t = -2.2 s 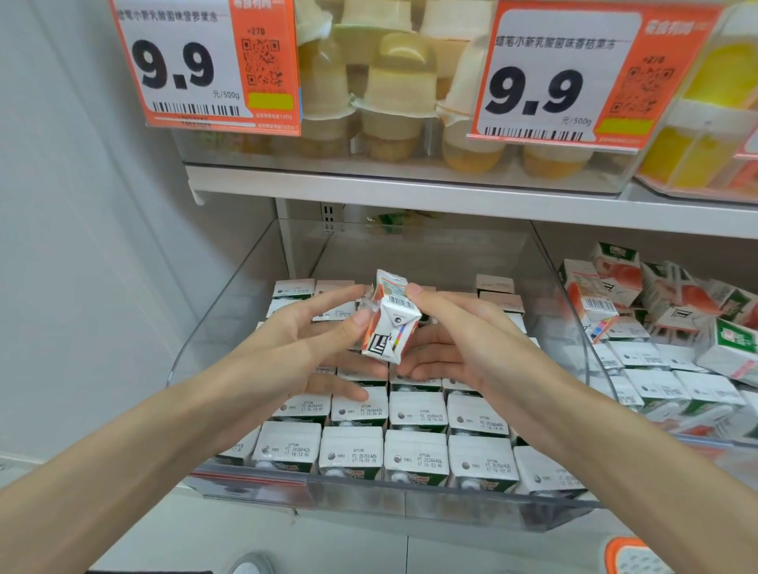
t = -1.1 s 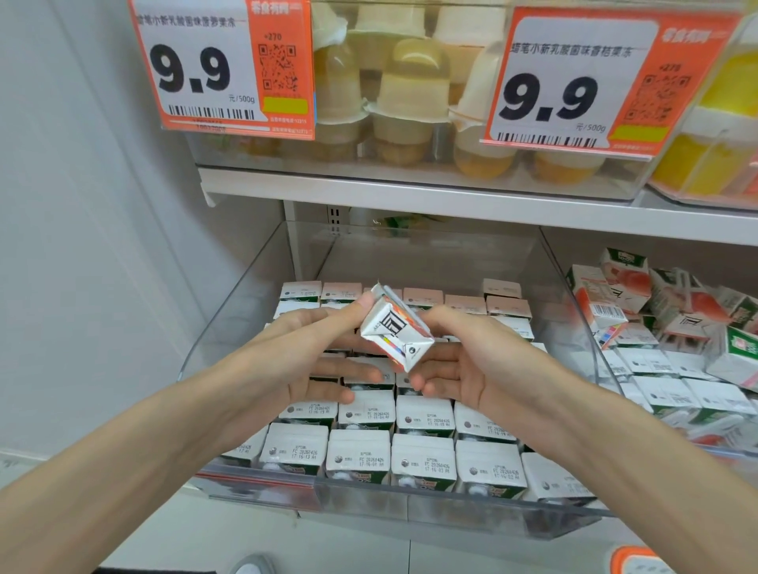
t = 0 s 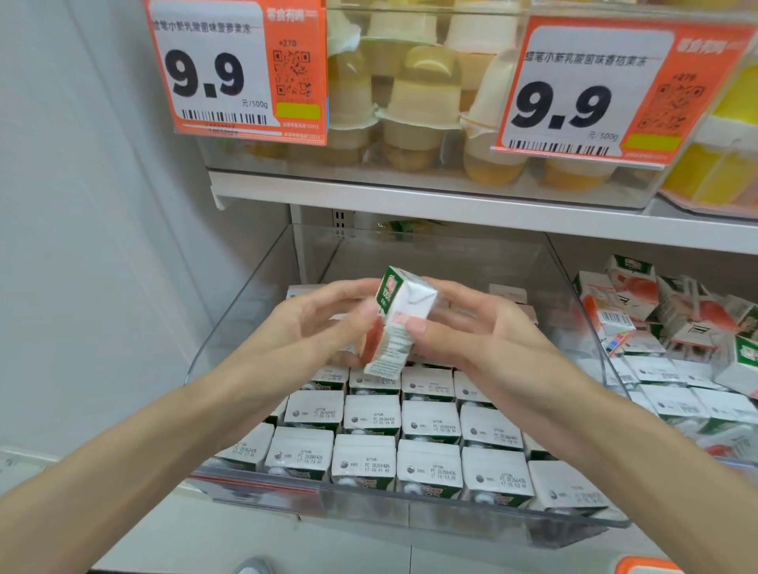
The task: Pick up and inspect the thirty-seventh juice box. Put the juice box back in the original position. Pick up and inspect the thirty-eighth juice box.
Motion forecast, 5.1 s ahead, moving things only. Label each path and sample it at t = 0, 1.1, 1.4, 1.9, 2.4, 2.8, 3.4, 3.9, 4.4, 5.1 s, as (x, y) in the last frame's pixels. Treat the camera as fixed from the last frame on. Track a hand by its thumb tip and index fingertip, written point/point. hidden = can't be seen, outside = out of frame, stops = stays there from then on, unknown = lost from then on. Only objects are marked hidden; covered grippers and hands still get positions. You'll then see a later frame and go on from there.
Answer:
apple juice box: (396, 320) (393, 327) (401, 319) (390, 324) (408, 326) (434, 318) (479, 273) (468, 288) hidden hidden
juice box with yellow fruit picture: (508, 293) (508, 293) (508, 293) (508, 293) (508, 293) (508, 293) (508, 293) (508, 293) (506, 295) (490, 295)
left hand: (376, 310)/(395, 283) (376, 337)/(384, 312) (375, 315)/(401, 314) (381, 332)/(376, 296) (386, 347)/(392, 299) (442, 310)/(436, 272) (479, 281)/(472, 252) (485, 290)/(487, 268) (494, 295)/(494, 282) (482, 306)/(481, 274)
right hand: (407, 335)/(399, 289) (403, 318)/(402, 317) (422, 309)/(418, 295) (410, 320)/(402, 301) (434, 324)/(408, 293) (452, 318)/(440, 286) (575, 304)/(536, 290) (570, 308)/(541, 302) (567, 317)/(541, 308) (495, 315)/(502, 266)

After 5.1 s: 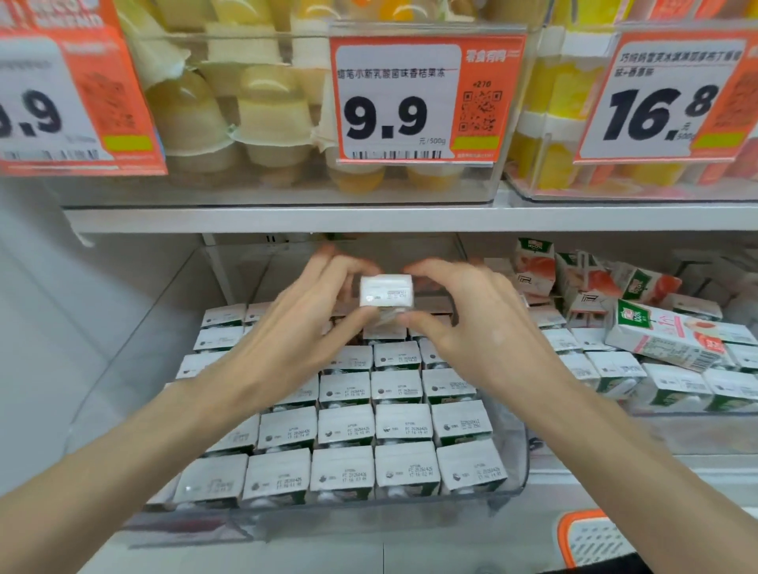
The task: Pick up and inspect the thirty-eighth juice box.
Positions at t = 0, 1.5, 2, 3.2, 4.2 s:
juice box with yellow fruit picture: (386, 296) (299, 339) (312, 327) (313, 328) (306, 344)
left hand: (375, 308)/(378, 276) (280, 329)/(315, 329) (276, 322)/(313, 328) (315, 358)/(307, 323) (332, 379)/(337, 329)
right hand: (395, 314)/(400, 266) (324, 348)/(313, 334) (327, 328)/(327, 302) (319, 362)/(307, 317) (325, 317)/(336, 319)

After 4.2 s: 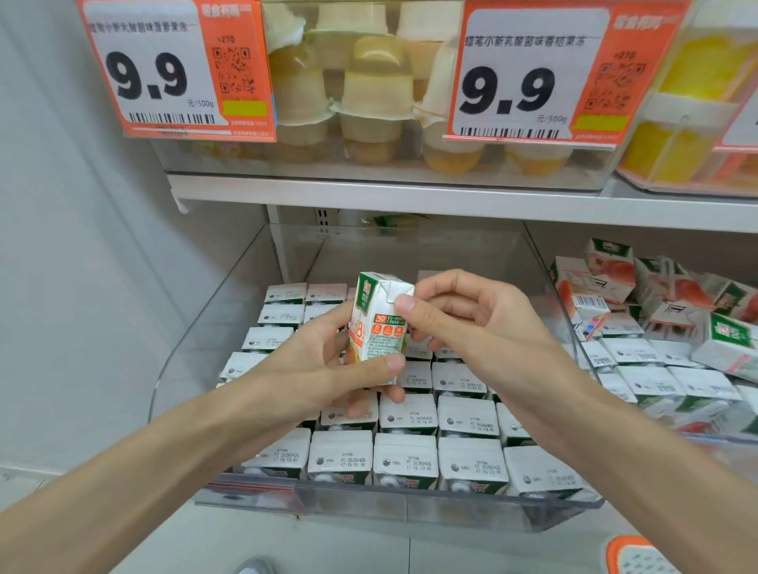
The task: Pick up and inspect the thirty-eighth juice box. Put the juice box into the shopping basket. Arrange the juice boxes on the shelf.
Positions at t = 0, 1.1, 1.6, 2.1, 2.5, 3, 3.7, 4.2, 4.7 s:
juice box with yellow fruit picture: (379, 325) outside outside hidden hidden hidden hidden hidden hidden
clear plastic bin of juice boxes: (379, 388) (379, 388) (379, 388) (379, 388) (379, 388) (377, 374) (384, 338) (387, 327) (384, 328)
left hand: (403, 363)/(408, 314) outside outside outside (416, 564)/(398, 473) (297, 514)/(297, 483) (292, 403)/(294, 396) (299, 398)/(300, 397) (307, 401)/(306, 391)
right hand: (403, 300)/(408, 304) outside outside (717, 537)/(701, 506) (471, 504)/(468, 481) (401, 497)/(406, 493) (418, 414)/(413, 416) (415, 409)/(410, 413) (404, 404)/(405, 402)

